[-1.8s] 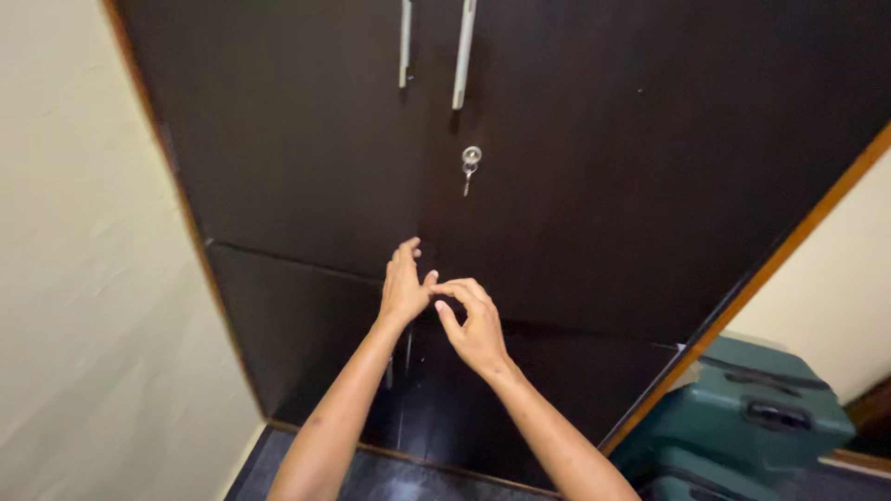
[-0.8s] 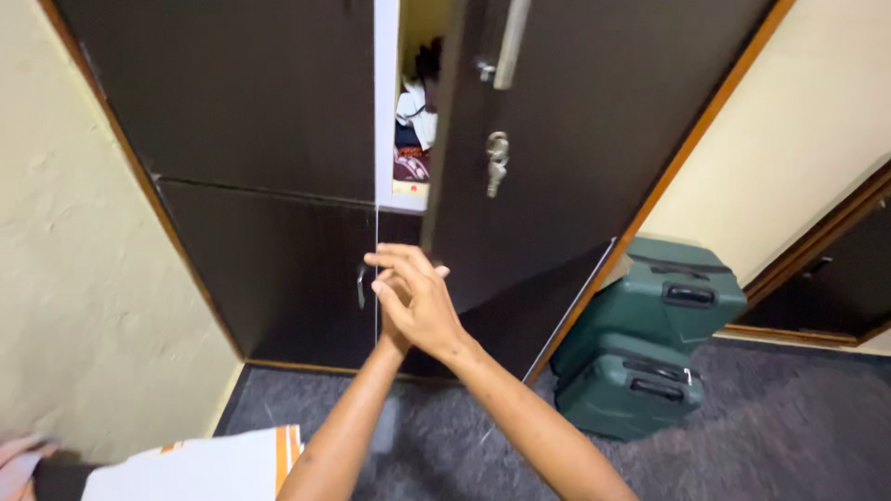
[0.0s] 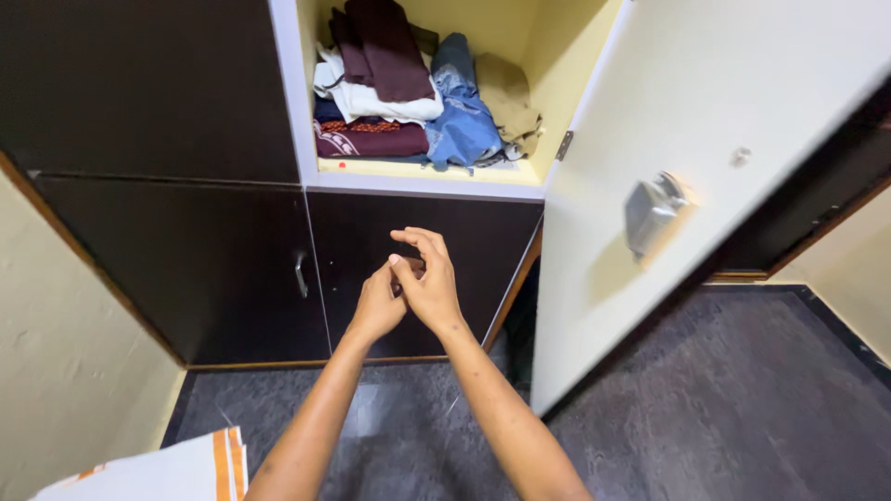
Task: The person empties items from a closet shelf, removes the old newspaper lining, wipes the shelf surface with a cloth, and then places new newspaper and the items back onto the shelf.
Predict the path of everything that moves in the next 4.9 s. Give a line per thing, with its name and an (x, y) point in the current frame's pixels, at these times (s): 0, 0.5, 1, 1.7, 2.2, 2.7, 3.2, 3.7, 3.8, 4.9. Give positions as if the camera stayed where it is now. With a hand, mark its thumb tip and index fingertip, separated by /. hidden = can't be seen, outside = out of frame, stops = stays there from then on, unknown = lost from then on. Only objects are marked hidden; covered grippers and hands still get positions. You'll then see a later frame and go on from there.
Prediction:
folded plain maroon garment: (383, 49) (383, 49) (383, 49) (373, 27) (364, 25) (436, 16) (347, 73) (232, 166) (199, 198) (29, 493)
left hand: (416, 284)/(417, 266) (365, 255)/(363, 239) (346, 198)/(345, 188) (367, 155)/(355, 127) (361, 154)/(350, 126) (363, 156)/(353, 134) (335, 106)/(321, 105) (235, 218)/(184, 191) (204, 251)/(151, 232) (211, 267)/(204, 252)
right hand: (395, 259)/(397, 235) (367, 240)/(366, 220) (370, 153)/(366, 122) (394, 69)/(401, 58) (374, 82)/(361, 43) (452, 43)/(455, 45) (390, 133)/(393, 111) (290, 243)/(276, 221) (271, 265)/(250, 243) (238, 243)/(220, 227)

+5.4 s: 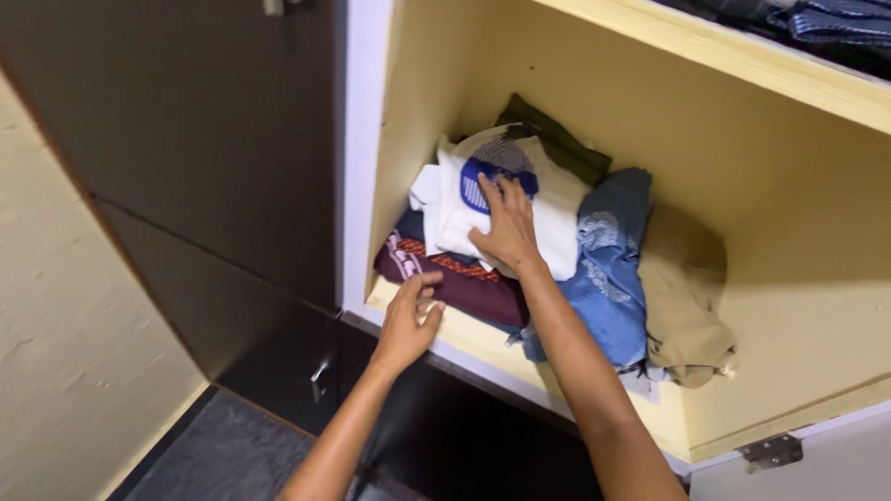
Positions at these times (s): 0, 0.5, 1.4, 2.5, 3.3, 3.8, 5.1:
blue and white striped cap: (498, 170) (604, 158) (624, 224) stops
white clothes with green border: (508, 209) (508, 209) (510, 186) (511, 170) (541, 210) (534, 223) outside
left hand: (440, 305)/(436, 276) (462, 244)/(406, 229) (443, 234)/(434, 220) (489, 189)/(467, 172) (505, 198)/(489, 182) (504, 228)/(525, 222) outside
right hand: (476, 226)/(483, 175) (611, 200)/(607, 156) (544, 199)/(547, 186) (528, 214)/(540, 179) (545, 217)/(544, 188) (550, 245)/(536, 215) outside

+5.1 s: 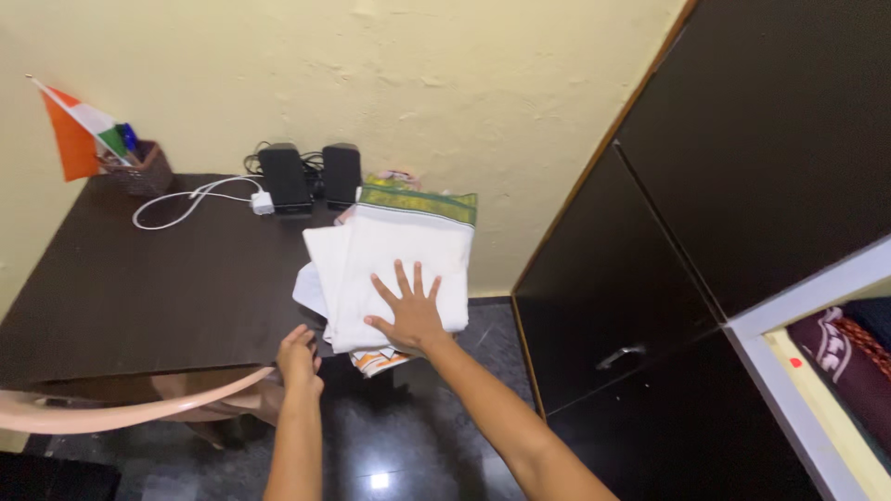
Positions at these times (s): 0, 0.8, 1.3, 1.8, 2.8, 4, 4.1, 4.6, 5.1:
white clothes with green border: (397, 271) (333, 259) stops
stack of navy and maroon clothes: (872, 330) (872, 330) (872, 330) (883, 355) outside outside outside (308, 276) outside
left hand: (309, 332)/(303, 323) (621, 309)/(627, 305) (736, 373)/(713, 335) (756, 320)/(762, 335) outside/(852, 312) (852, 368)/(834, 360) (788, 359)/(772, 354) (382, 269)/(407, 264) (4, 186)/outside
right hand: (365, 321)/(373, 275) (651, 321)/(663, 303) (795, 356)/(844, 303) (841, 387)/outside (838, 387)/outside (813, 437)/outside (762, 434)/outside (418, 324)/(461, 251) (62, 192)/outside

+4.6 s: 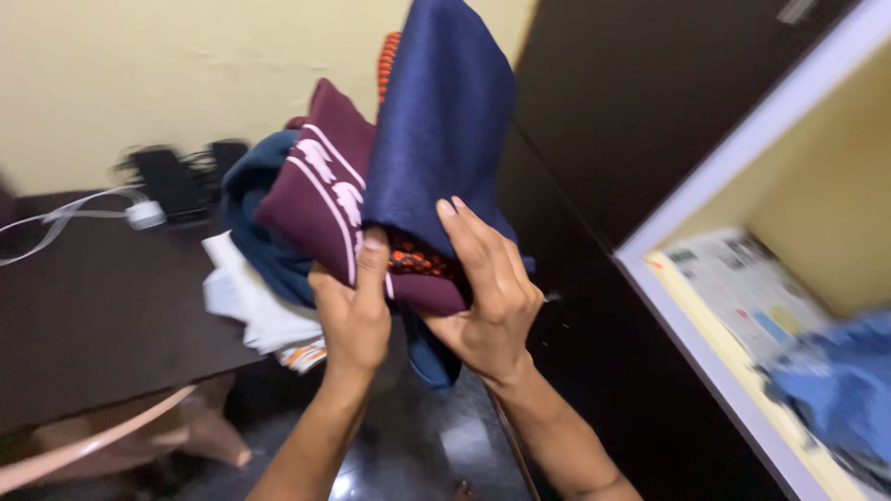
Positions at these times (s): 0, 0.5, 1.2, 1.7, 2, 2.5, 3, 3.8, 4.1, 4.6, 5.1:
blue and white striped cap: outside outside outside outside outside outside outside (813, 333) (836, 340) (783, 326) (783, 326)
stack of navy and maroon clothes: (397, 167) outside (38, 338) (137, 298) hidden hidden hidden hidden hidden hidden hidden
blue patterned garment: (842, 390) (842, 390) (842, 390) (842, 390) (842, 390) (842, 390) (852, 459) (796, 378) (869, 388) (850, 319) (850, 319)
left hand: (375, 236)/(390, 236) outside (161, 364)/(119, 384) (432, 240)/(425, 215) (627, 302)/(621, 272) (820, 411)/(775, 359) (866, 406)/(775, 363) (769, 323)/(718, 307) (806, 359)/(837, 323) (767, 391)/(781, 351) (762, 387)/(776, 353)
right hand: (408, 278)/(446, 203) (55, 193)/outside (148, 377)/(111, 343) (419, 254)/(423, 218) (639, 303)/(651, 278) outside outside (765, 427)/(812, 397) (835, 407)/(849, 423) (886, 500)/(872, 497) outside

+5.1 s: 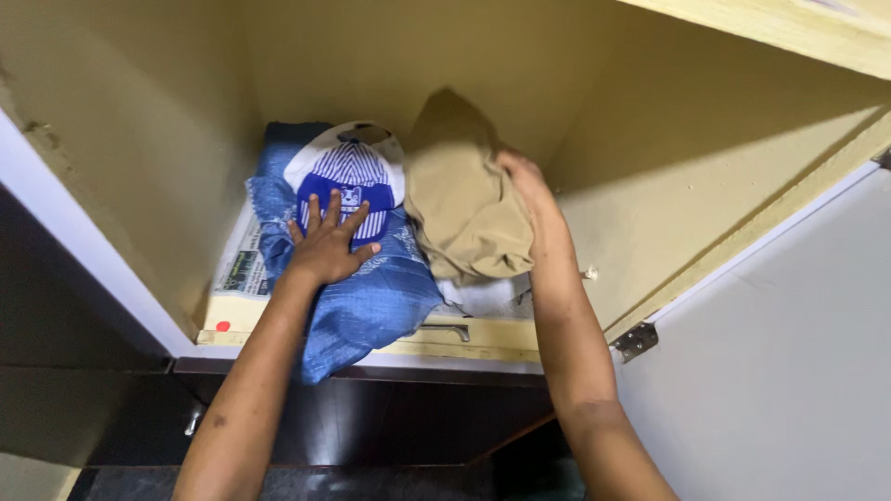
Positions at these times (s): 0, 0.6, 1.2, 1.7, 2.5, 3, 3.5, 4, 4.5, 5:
khaki drawstring shorts: (466, 202) (343, 226) (326, 316) stops
gray garment with black stripes: (480, 294) (480, 294) (467, 232) (475, 188) (328, 210) (302, 198) (319, 221) (360, 229) (340, 223) (340, 223)
folded slate blue garment: (538, 223) (538, 223) (538, 223) (538, 223) (538, 223) (538, 223) (538, 223) (538, 223) (503, 219) (506, 214)
left hand: (380, 250)/(366, 206) (256, 254)/(273, 242) (381, 249)/(368, 210) (366, 244)/(356, 209) (297, 187)/(277, 186) (235, 189)/(290, 188) (309, 176)/(296, 158) (344, 190)/(303, 135) (390, 227)/(375, 188) (391, 230)/(376, 194)
right hand: (500, 163)/(489, 163) (395, 209)/(393, 190) (472, 235)/(523, 207) (509, 158)/(497, 160) (346, 187)/(341, 144) (301, 145)/(303, 123) (347, 176)/(369, 161) (366, 196)/(397, 147) (457, 235)/(494, 202) (507, 203)/(517, 186)

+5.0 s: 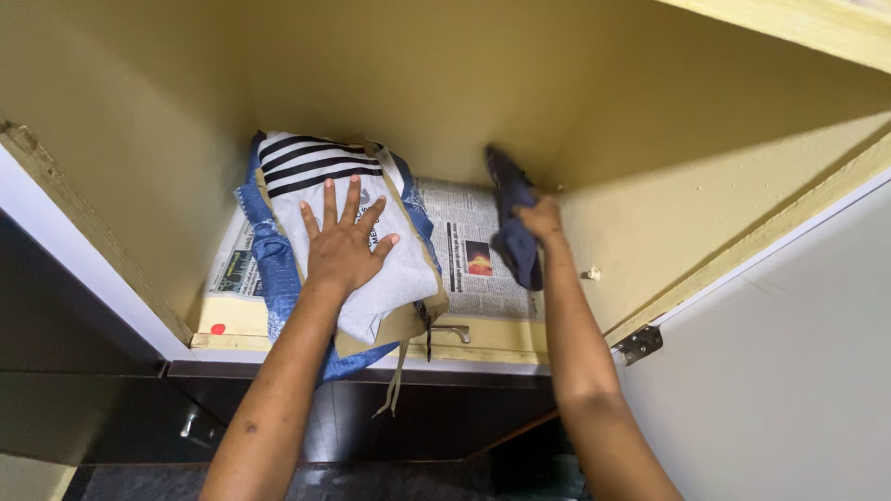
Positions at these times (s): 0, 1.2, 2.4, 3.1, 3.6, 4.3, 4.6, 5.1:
blue patterned garment: (278, 271) (273, 322) outside hidden hidden hidden hidden hidden
khaki drawstring shorts: (397, 324) (372, 326) outside outside outside hidden hidden hidden
gray garment with black stripes: (345, 234) (320, 289) outside hidden hidden hidden hidden hidden
folded slate blue garment: (515, 220) (345, 205) outside hidden hidden hidden hidden hidden
newspaper sheet: (459, 250) (459, 250) (459, 250) (459, 250) (459, 250) (459, 250) (459, 250) (286, 332)
left hand: (397, 237)/(382, 198) (289, 218)/(267, 227) outside unknown
right hand: (515, 207)/(526, 190) (418, 179)/(412, 195) (155, 443)/(152, 397) unknown

